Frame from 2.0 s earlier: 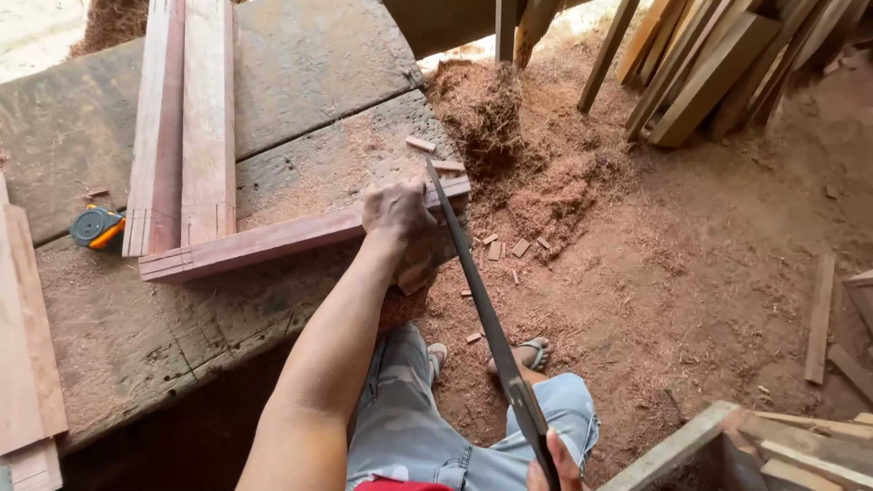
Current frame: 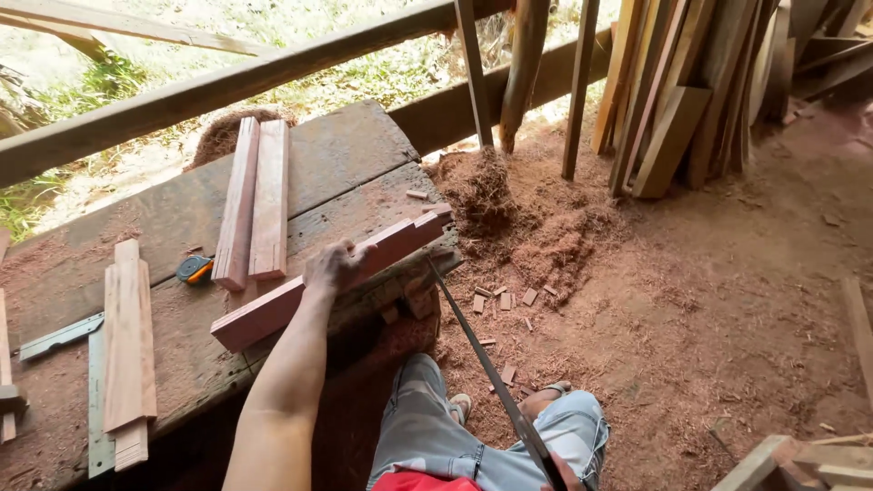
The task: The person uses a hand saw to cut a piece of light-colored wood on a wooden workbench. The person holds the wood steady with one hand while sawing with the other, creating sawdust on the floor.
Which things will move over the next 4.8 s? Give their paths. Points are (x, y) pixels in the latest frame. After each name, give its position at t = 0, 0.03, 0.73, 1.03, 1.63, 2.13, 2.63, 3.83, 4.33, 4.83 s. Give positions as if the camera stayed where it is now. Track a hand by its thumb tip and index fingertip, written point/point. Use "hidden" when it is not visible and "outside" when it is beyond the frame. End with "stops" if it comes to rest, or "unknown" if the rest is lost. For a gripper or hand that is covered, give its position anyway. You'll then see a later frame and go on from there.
hand saw: (499, 389) (498, 387) (541, 372) (529, 350) (444, 299) (430, 291) (445, 333) (468, 350) (432, 294) (425, 278)
left hand: (374, 245)/(353, 250) (373, 245)/(352, 250) (402, 277)/(369, 235) (394, 271)/(369, 232) (401, 236)/(391, 246) (400, 238)/(396, 246) (402, 238)/(396, 247) (405, 240)/(401, 247) (408, 240)/(401, 249) (416, 287)/(397, 245)
right hand: (542, 488)/(554, 457) (538, 479)/(549, 449) (559, 468)/(573, 438) (552, 455)/(572, 421) (478, 397)/(490, 355) (466, 382)/(476, 343) (482, 437)/(491, 396) (507, 464)/(521, 424) (475, 398)/(481, 360) (462, 369)/(472, 326)

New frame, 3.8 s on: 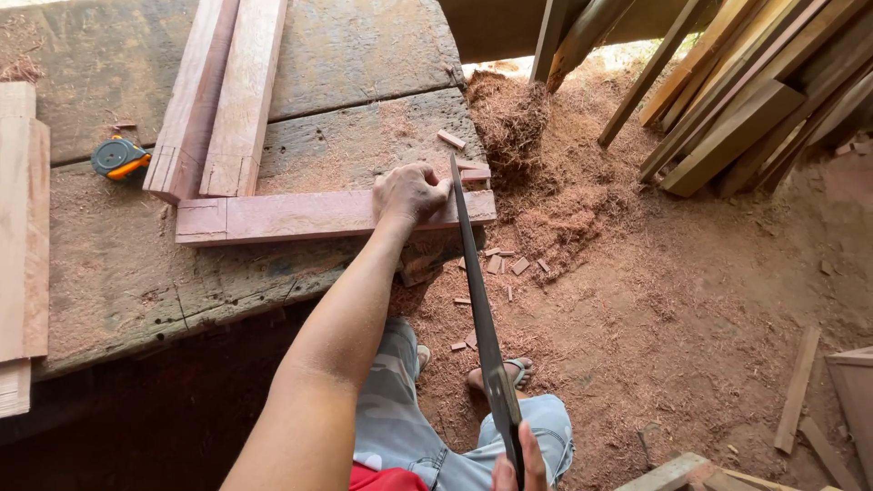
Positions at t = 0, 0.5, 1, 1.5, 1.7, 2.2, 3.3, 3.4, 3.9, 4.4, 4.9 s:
hand saw: (486, 327) (477, 269) (477, 250) (495, 323) (472, 225) (472, 243) (492, 321) (491, 320) (483, 293) (466, 198) (467, 188)
left hand: (447, 184)/(438, 189) (450, 185)/(438, 192) (443, 240)/(433, 185) stops
right hand: (504, 455)/(529, 422) (502, 401)/(521, 364) (498, 370)/(523, 325) (525, 466)/(547, 431) (494, 358)/(517, 319) (497, 379)/(518, 344) (523, 476)/(548, 439) (521, 469)/(543, 432) (512, 448)/(534, 413) (487, 318)/(507, 282) (484, 306)/(504, 271)

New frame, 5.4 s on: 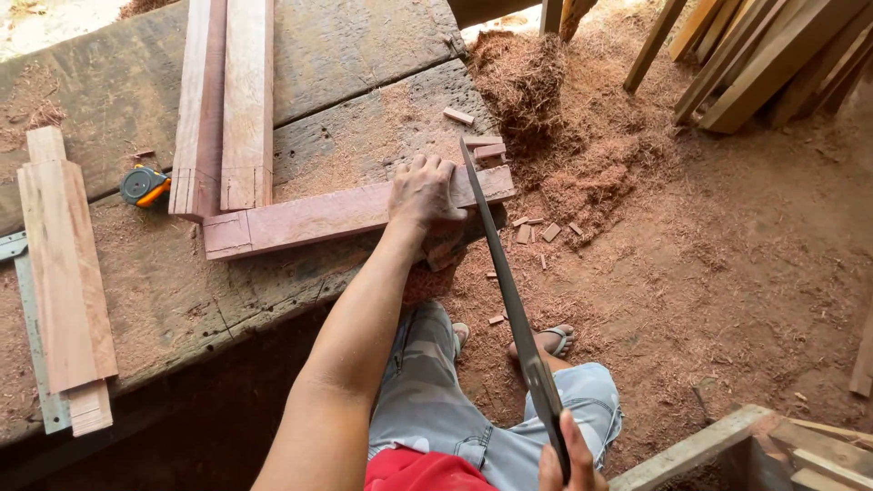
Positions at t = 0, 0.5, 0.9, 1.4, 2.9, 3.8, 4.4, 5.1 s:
hand saw: (517, 314) (498, 247) (479, 157) (514, 299) (488, 156) (498, 201) (510, 260) (492, 156)
pinkish wood piece with marked ends: (359, 211) (360, 209) (363, 210) (367, 210) (377, 209) stops
left hand: (464, 209)/(447, 174) (464, 217)/(445, 172) (466, 214)/(447, 172) (469, 211)/(449, 173) (471, 205)/(459, 171) (474, 199)/(460, 174) (471, 187)/(461, 170) (468, 196)/(460, 167)
right hand: (542, 412)/(561, 376) (528, 373)/(549, 337) (505, 273)/(524, 236) (540, 409)/(564, 377) (507, 276)/(528, 246) (513, 312)/(531, 288) (522, 371)/(546, 341) (496, 227)/(512, 193)

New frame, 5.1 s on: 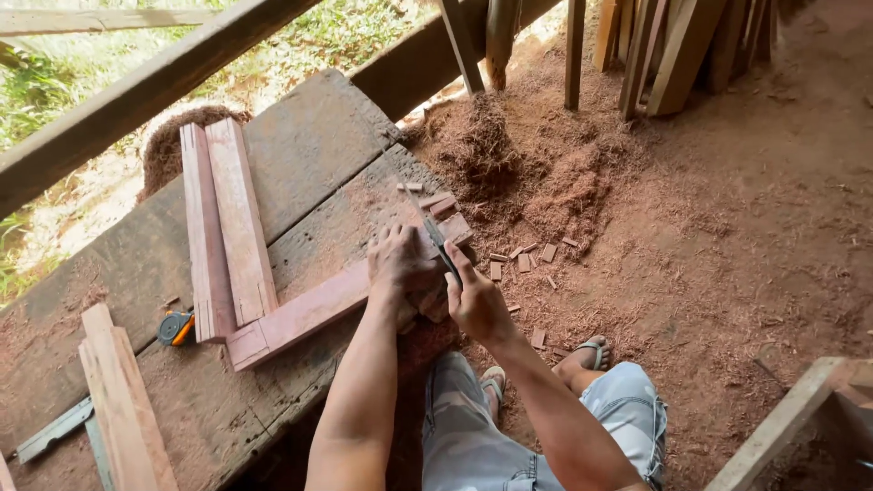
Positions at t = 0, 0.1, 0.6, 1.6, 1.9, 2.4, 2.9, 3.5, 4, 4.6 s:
hand saw: (423, 218) (419, 206) (429, 225) (450, 264) (425, 215) (508, 368) (422, 213) (448, 258) (439, 238) (411, 201)

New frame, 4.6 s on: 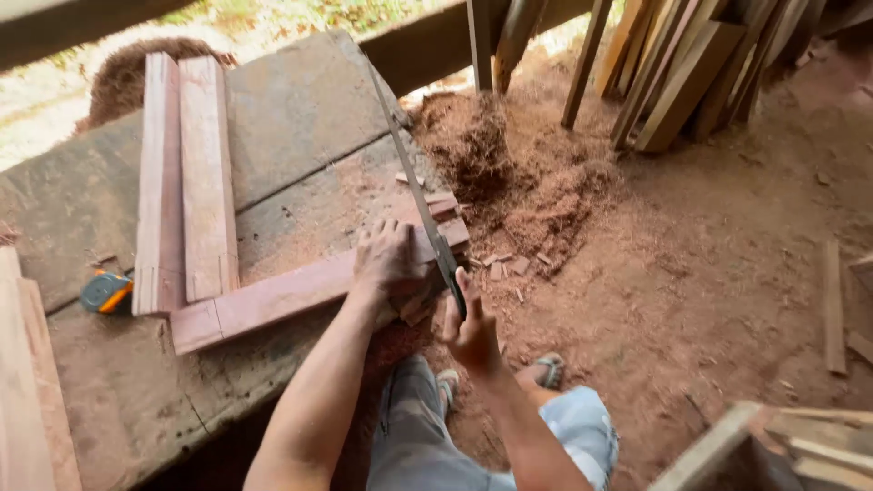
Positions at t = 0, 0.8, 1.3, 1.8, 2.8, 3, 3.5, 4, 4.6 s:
hand saw: (416, 191) (425, 224) (455, 296) (412, 200) (426, 218) (482, 338) (443, 232) (462, 263) (548, 337)
pinkish wood piece with marked ends: (321, 281) (316, 274) (310, 273) (306, 270) (311, 265) (318, 265) (323, 275) (328, 267) (340, 254)
left hand: (425, 259)/(406, 229) (426, 251)/(407, 229) (417, 249)/(405, 230) (424, 257)/(402, 226) (415, 249)/(402, 222) (412, 227)/(405, 218) (418, 227)/(412, 221) (425, 235)/(414, 214) (425, 239)/(409, 198)
right hand: (450, 293)/(460, 260) (465, 350)/(476, 318) (493, 413)/(509, 380) (454, 298)/(465, 261) (462, 318)/(473, 279) (529, 472)/(548, 442) (472, 324)/(484, 284) (494, 364)/(509, 331) (562, 439)/(581, 407)

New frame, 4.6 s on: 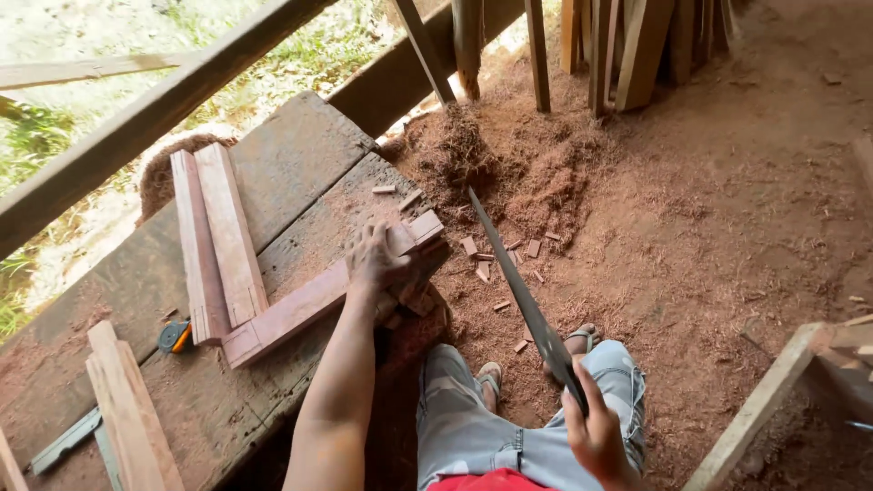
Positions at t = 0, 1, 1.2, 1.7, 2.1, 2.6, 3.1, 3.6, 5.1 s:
hand saw: (529, 307) (523, 366) (548, 349) (558, 332) (500, 306) (424, 283) (412, 285) (453, 322) (416, 298)
pinkish wood piece with marked ends: (334, 286) (322, 285) (323, 287) (321, 290) (315, 290) (304, 309) stops
left hand: (402, 254)/(380, 225) (367, 242)/(350, 245) (377, 256)/(346, 247) (389, 267)/(356, 235) (381, 260)/(356, 232) (363, 233)/(363, 244) (372, 236)/(365, 251) (373, 236)/(366, 249) (398, 275)/(371, 238)
right hand: (567, 397)/(576, 362) (577, 439)/(583, 423) (583, 431)/(591, 403) (611, 416)/(620, 391) (560, 409)/(570, 371) (484, 368)/(489, 324) (471, 371)/(473, 327) (521, 419)/(521, 376) (484, 390)/(477, 344)

